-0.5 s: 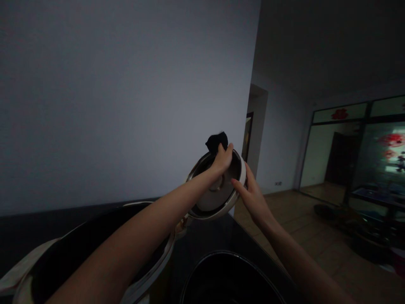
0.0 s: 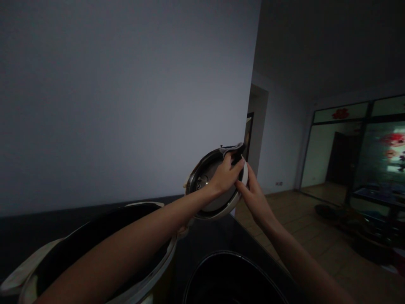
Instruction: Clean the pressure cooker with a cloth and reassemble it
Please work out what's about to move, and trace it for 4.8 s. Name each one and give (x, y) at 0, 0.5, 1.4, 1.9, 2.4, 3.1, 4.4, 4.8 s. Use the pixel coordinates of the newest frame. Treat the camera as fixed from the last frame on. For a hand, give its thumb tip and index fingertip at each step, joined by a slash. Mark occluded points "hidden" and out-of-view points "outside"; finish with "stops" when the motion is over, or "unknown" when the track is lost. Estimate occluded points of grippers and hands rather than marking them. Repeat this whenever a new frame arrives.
black and gray cloth: (234, 153) (228, 141) (212, 169) (199, 190) (157, 203) (165, 144) (171, 159) (147, 174)
white and brown pressure cooker lid: (216, 185) (217, 185) (217, 185) (219, 183) (213, 179) (188, 182) (134, 207) (128, 212)
left hand: (244, 159)/(242, 150) (241, 146)/(228, 141) unknown
right hand: (234, 177)/(241, 158) (234, 178)/(241, 159) (234, 178)/(241, 159) (243, 172)/(241, 162) (225, 170)/(234, 155) (179, 165)/(192, 138) (173, 161)/(170, 149) (142, 181)/(137, 174)

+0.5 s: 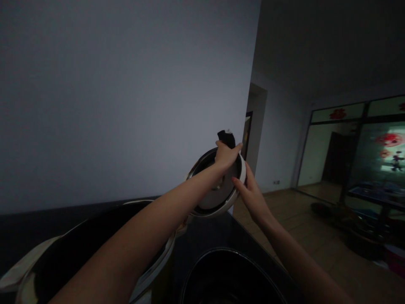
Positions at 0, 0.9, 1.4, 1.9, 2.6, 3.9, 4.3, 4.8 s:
black and gray cloth: (227, 139) (210, 167) (198, 188) (155, 200) (163, 142) (169, 157) (145, 172) (144, 174)
white and brown pressure cooker lid: (216, 183) (215, 183) (218, 181) (211, 178) (186, 180) (132, 205) (126, 210) (119, 217)
right hand: (232, 176)/(240, 157) (232, 176)/(240, 157) (241, 170)/(240, 160) (223, 168)/(232, 153) (178, 163)/(191, 136) (171, 159)/(168, 147) (140, 178)/(135, 172) (134, 185)/(133, 176)

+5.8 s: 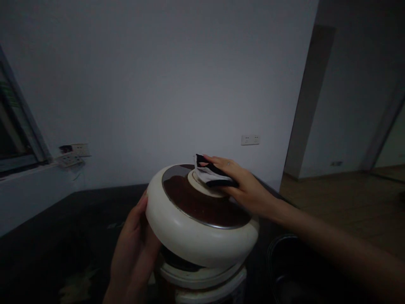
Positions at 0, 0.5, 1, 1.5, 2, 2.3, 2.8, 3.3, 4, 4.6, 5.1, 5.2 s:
black and gray cloth: (213, 174) (229, 233) (152, 194) (145, 200) (232, 245) (245, 196) (230, 173) (241, 203) (215, 161) (216, 161) (228, 180) (229, 182)
left hand: (152, 199)/(156, 181) (152, 197)/(159, 184) (135, 197)/(156, 181) (120, 203)/(158, 184) (158, 196)/(159, 181) (162, 197)/(159, 182) (162, 197)/(159, 182) (161, 198)/(160, 183) (162, 197)/(162, 185) (161, 199)/(159, 185) (162, 195)/(159, 181) (161, 195)/(158, 182)
right hand: (214, 183)/(199, 163) (245, 262)/(225, 221) (145, 216)/(138, 193) (144, 224)/(134, 216) (241, 291)/(215, 275) (252, 203)/(241, 186) (225, 173)/(222, 184) (249, 220)/(235, 191) (213, 166)/(206, 168) (214, 164)/(204, 162) (225, 181)/(213, 169) (226, 182)/(213, 173)

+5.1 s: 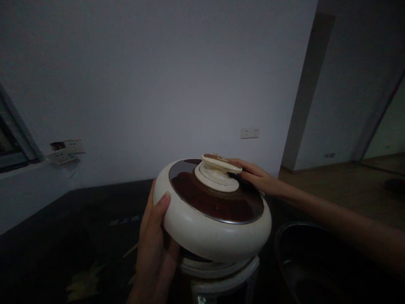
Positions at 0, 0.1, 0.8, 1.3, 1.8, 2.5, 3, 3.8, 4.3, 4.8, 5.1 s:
black and gray cloth: (237, 172) (238, 174) (202, 156) (205, 155) (207, 153) (201, 157) (187, 167) (159, 166) (184, 210) (158, 188) (158, 174)
left hand: (173, 189)/(166, 175) (173, 189)/(165, 176) (173, 190)/(165, 176) (173, 190)/(167, 177) (172, 192)/(160, 180) (171, 191)/(157, 178) (172, 191)/(157, 178) (136, 193)/(162, 177) (135, 197)/(164, 180) (135, 193)/(162, 175) (135, 192)/(163, 174)
right hand: (234, 173)/(220, 161) (235, 174)/(220, 166) (217, 169)/(198, 159) (235, 169)/(222, 160) (208, 150)/(204, 157) (176, 161)/(189, 168) (158, 170)/(155, 175) (148, 162)/(158, 174) (170, 241)/(145, 231) (138, 178)/(150, 185) (144, 182)/(151, 176)

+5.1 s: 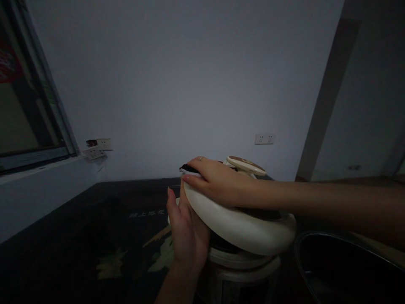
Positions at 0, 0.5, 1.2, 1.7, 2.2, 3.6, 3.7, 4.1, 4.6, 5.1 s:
black and gray cloth: (190, 171) (187, 169) (190, 163) (220, 159) (202, 160) (283, 197) (283, 197) (275, 171) (240, 159) (220, 161)
right hand: (182, 176)/(183, 172) (190, 168)/(184, 172) (194, 173)/(197, 178) (200, 163)/(211, 171) (180, 158)/(193, 173) (293, 213)/(274, 192) (289, 207)/(274, 194) (283, 160)/(269, 160) (239, 164)/(226, 155) (223, 165)/(215, 160)

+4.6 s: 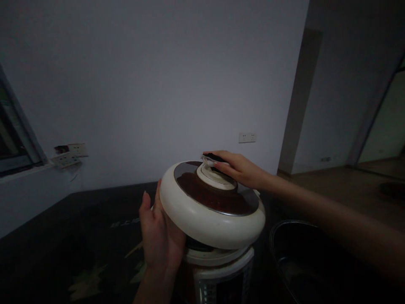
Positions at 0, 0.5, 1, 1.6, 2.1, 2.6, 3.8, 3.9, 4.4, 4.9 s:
black and gray cloth: (215, 160) (198, 162) (228, 170) (227, 165) (226, 161) (243, 176) (205, 156) (210, 155) (243, 173) (264, 175)
right hand: (213, 164)/(202, 156) (200, 166)/(193, 162) (227, 152)/(210, 161) (197, 163)/(191, 157) (214, 166)/(215, 154) (234, 184)/(233, 161) (203, 154)/(200, 160) (207, 152)/(203, 158) (232, 164)/(226, 160) (259, 162)/(257, 155)

